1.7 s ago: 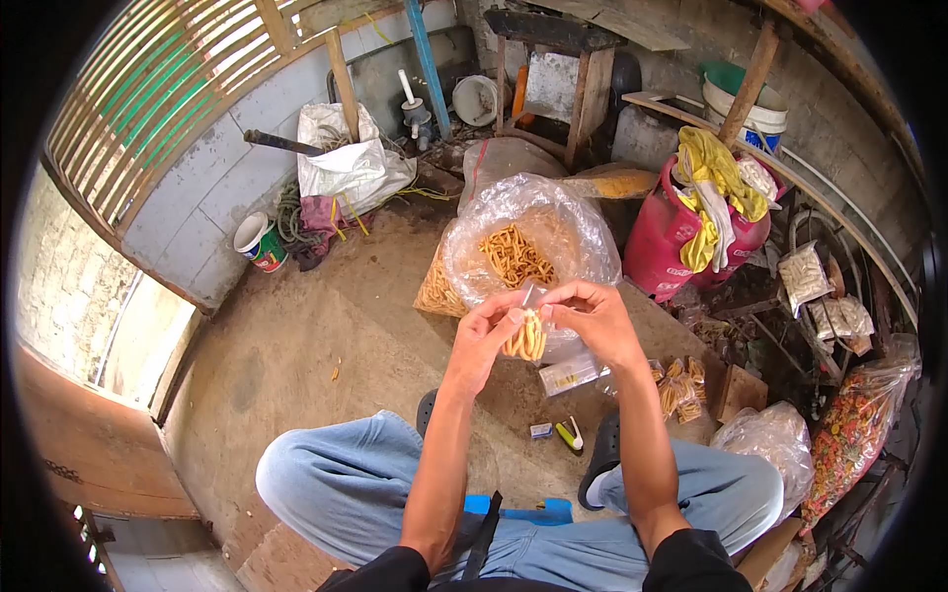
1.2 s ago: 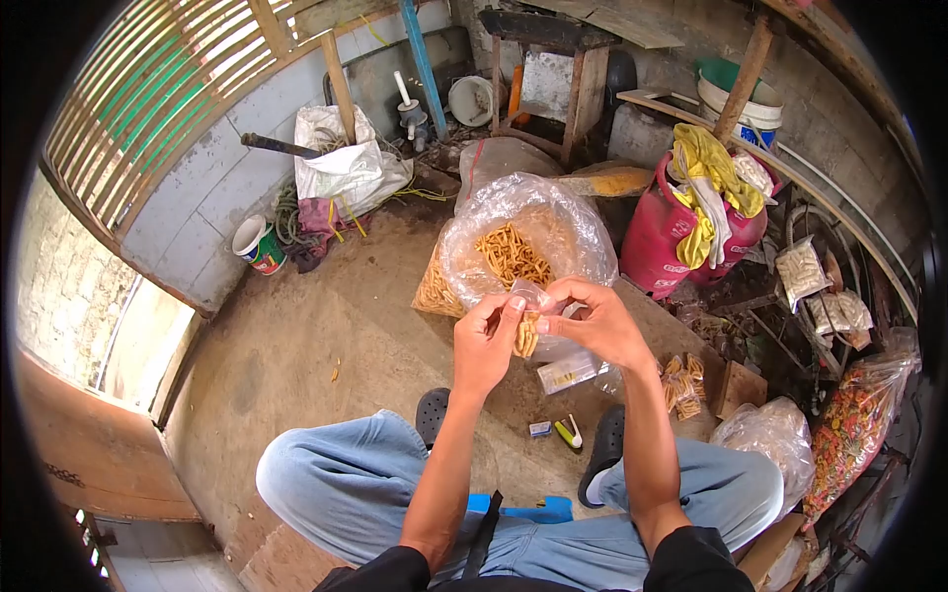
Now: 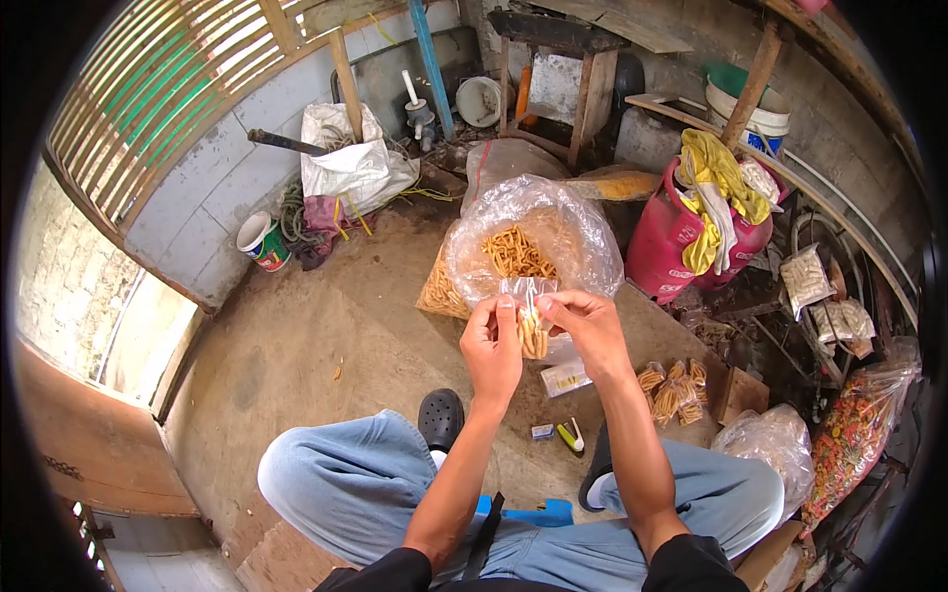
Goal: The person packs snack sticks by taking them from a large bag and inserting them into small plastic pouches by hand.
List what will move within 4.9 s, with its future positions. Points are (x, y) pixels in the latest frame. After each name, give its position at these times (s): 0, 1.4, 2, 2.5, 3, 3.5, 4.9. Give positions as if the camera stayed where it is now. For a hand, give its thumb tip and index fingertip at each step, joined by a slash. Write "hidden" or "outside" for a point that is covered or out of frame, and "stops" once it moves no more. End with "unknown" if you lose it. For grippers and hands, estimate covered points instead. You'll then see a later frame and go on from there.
small clear pouch of snack sticks: (532, 326) (521, 344) (524, 342) (520, 342) (517, 343) (512, 344) (526, 344)
right hand: (544, 302)/(540, 305) (532, 310)/(527, 305) (535, 304)/(533, 295) (538, 310)/(533, 296) (532, 313)/(530, 297) (534, 326)/(515, 300) (534, 307)/(529, 306)

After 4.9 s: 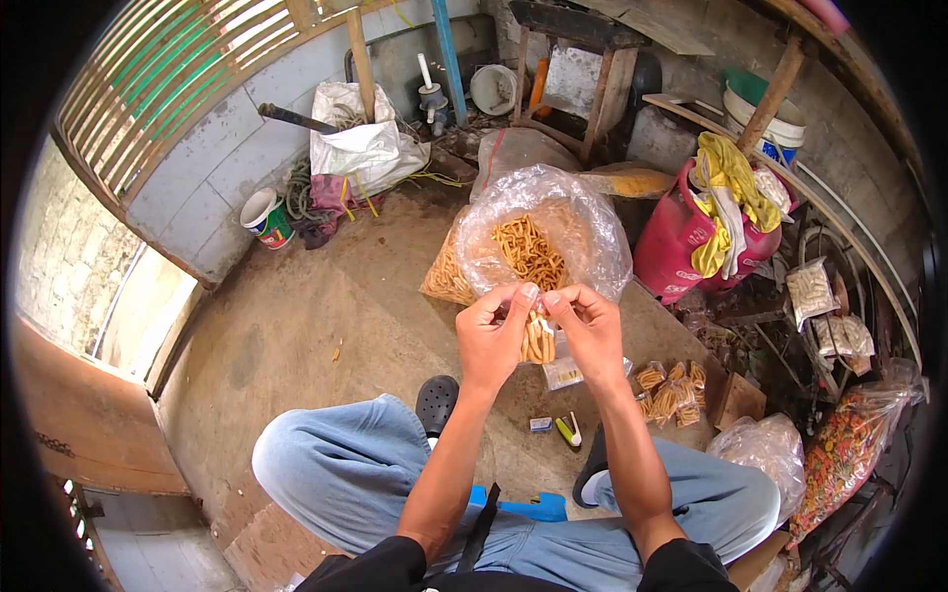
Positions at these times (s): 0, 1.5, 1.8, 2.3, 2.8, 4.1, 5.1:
left hand: (528, 290)/(530, 288) (536, 296)/(534, 285) (533, 299)/(537, 288) (542, 301)/(539, 292) (538, 309)/(540, 298) (548, 315)/(545, 315) (537, 315)/(542, 313)

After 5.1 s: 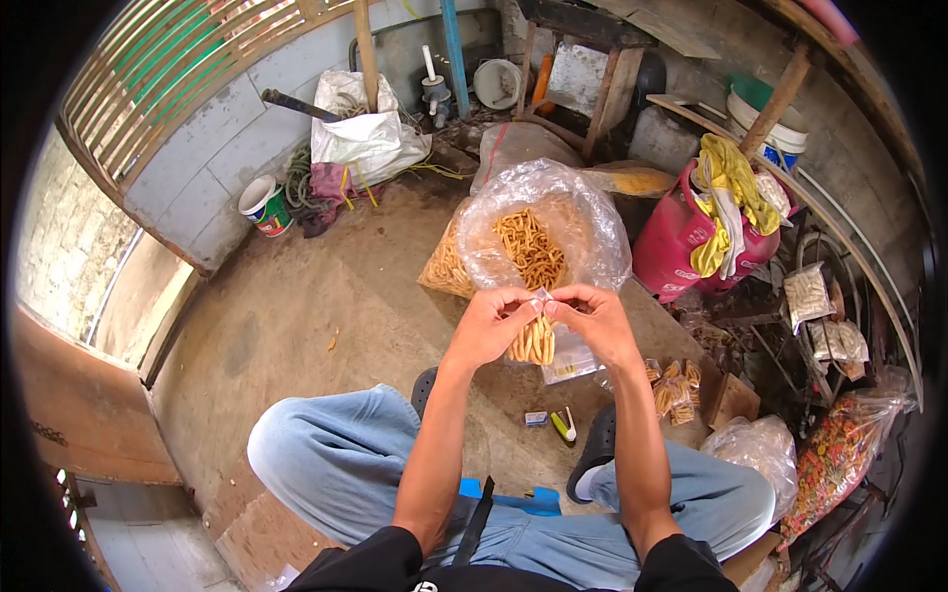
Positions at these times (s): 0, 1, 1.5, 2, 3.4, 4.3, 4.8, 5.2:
small clear pouch of snack sticks: (533, 336) (535, 346) (533, 344) (534, 342) (547, 333) (540, 328) (543, 324) (548, 322)
left hand: (539, 306)/(544, 305) (547, 311)/(546, 317) (539, 311)/(547, 309) (531, 306)/(538, 303) (547, 301)/(555, 299) (541, 291)/(547, 296) (546, 292)/(548, 281) (537, 299)/(544, 289)
right hand: (549, 305)/(547, 298) (549, 307)/(545, 302) (554, 312)/(544, 301) (556, 311)/(542, 301) (560, 304)/(561, 304) (564, 296)/(556, 290) (566, 289)/(557, 293) (566, 285)/(558, 290)

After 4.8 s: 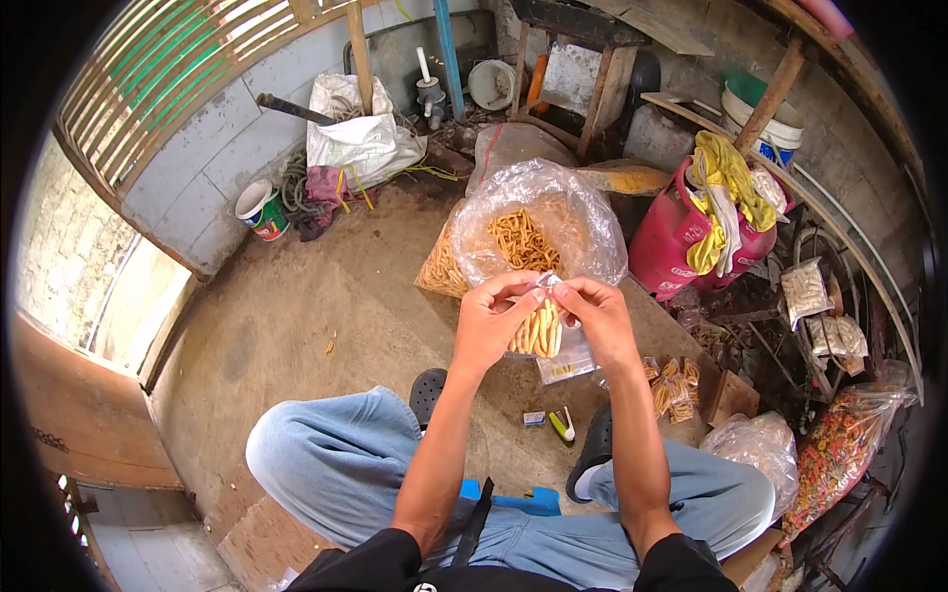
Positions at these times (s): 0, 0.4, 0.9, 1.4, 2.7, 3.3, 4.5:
left hand: (539, 292)/(542, 281) (531, 299)/(538, 289) (534, 290)/(534, 283) (538, 289)/(537, 284) (542, 300)/(547, 301) (541, 302)/(543, 304) (524, 299)/(535, 299)
right hand: (560, 289)/(551, 293) (560, 285)/(552, 290) (555, 290)/(548, 293) (551, 294)/(545, 291) (553, 295)/(548, 290) (549, 304)/(543, 299) (561, 309)/(539, 298)

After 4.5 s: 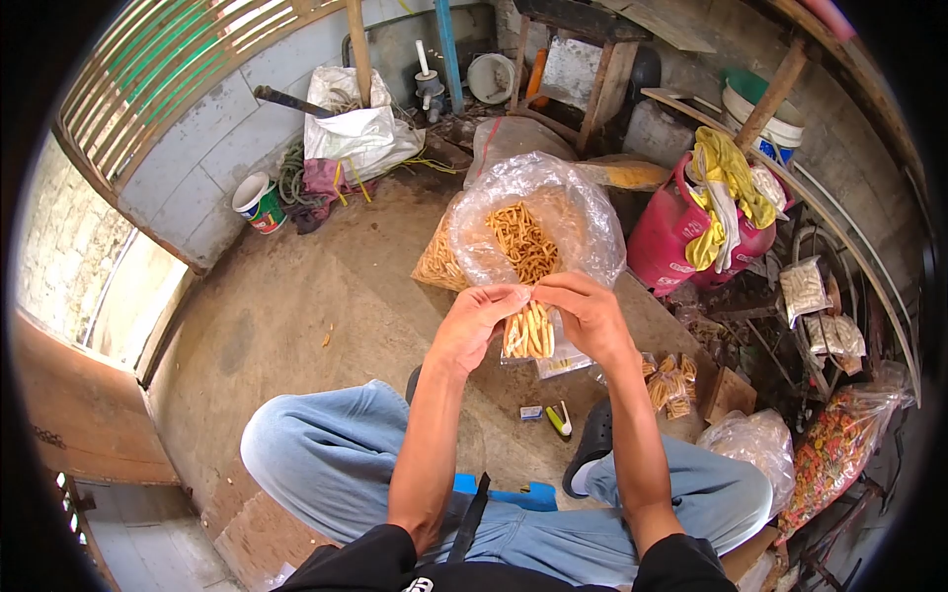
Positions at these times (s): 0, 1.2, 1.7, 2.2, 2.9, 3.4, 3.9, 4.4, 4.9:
small clear pouch of snack sticks: (527, 330) (535, 317) (539, 320) (536, 319) (544, 325) (541, 320) (532, 323) (524, 341) (526, 361)
lime green stapler: (558, 419) (558, 419) (558, 419) (558, 419) (558, 419) (558, 419) (554, 413) (581, 348) (551, 357)
left hand: (522, 292)/(533, 292) (533, 286)/(539, 287) (537, 289)/(541, 291) (531, 281)/(539, 284) (545, 296)/(547, 298) (541, 292)/(543, 295) (537, 294)/(539, 298) (535, 316)/(534, 317) (545, 339)/(544, 335)
right hand: (559, 302)/(538, 291) (547, 286)/(546, 287) (552, 289)/(553, 290) (552, 291)/(552, 291) (555, 298)/(553, 298) (547, 407)/(566, 386) (552, 425)/(569, 403) (579, 334)/(578, 337) (560, 362)/(569, 334)

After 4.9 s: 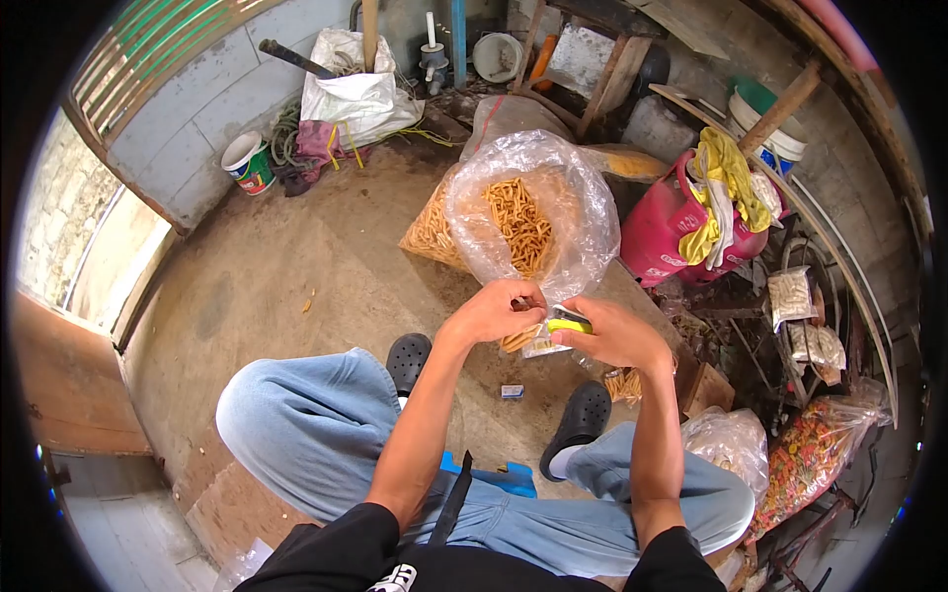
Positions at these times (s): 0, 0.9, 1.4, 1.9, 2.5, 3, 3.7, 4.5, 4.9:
small clear pouch of snack sticks: (520, 334) (522, 340) (514, 328) (531, 312) (545, 304) (647, 329) (652, 374) stops
lime green stapler: (567, 323) (567, 326) (557, 310) (529, 392) (537, 397) stops
left hand: (541, 314)/(540, 310) (539, 322)/(539, 316) (529, 307)/(527, 305) (538, 278)/(550, 291) (536, 268)/(551, 279) (532, 267)/(541, 276) (531, 275)/(535, 280) (532, 278)/(534, 282) (523, 283)/(528, 286)
right hand: (557, 337)/(565, 311) (554, 344)/(562, 326) (554, 317)/(553, 311) (522, 404)/(538, 387) (562, 292)/(547, 289) (652, 323)/(660, 316) (646, 368)/(649, 369) (618, 377)/(634, 357) (619, 376)/(630, 360)

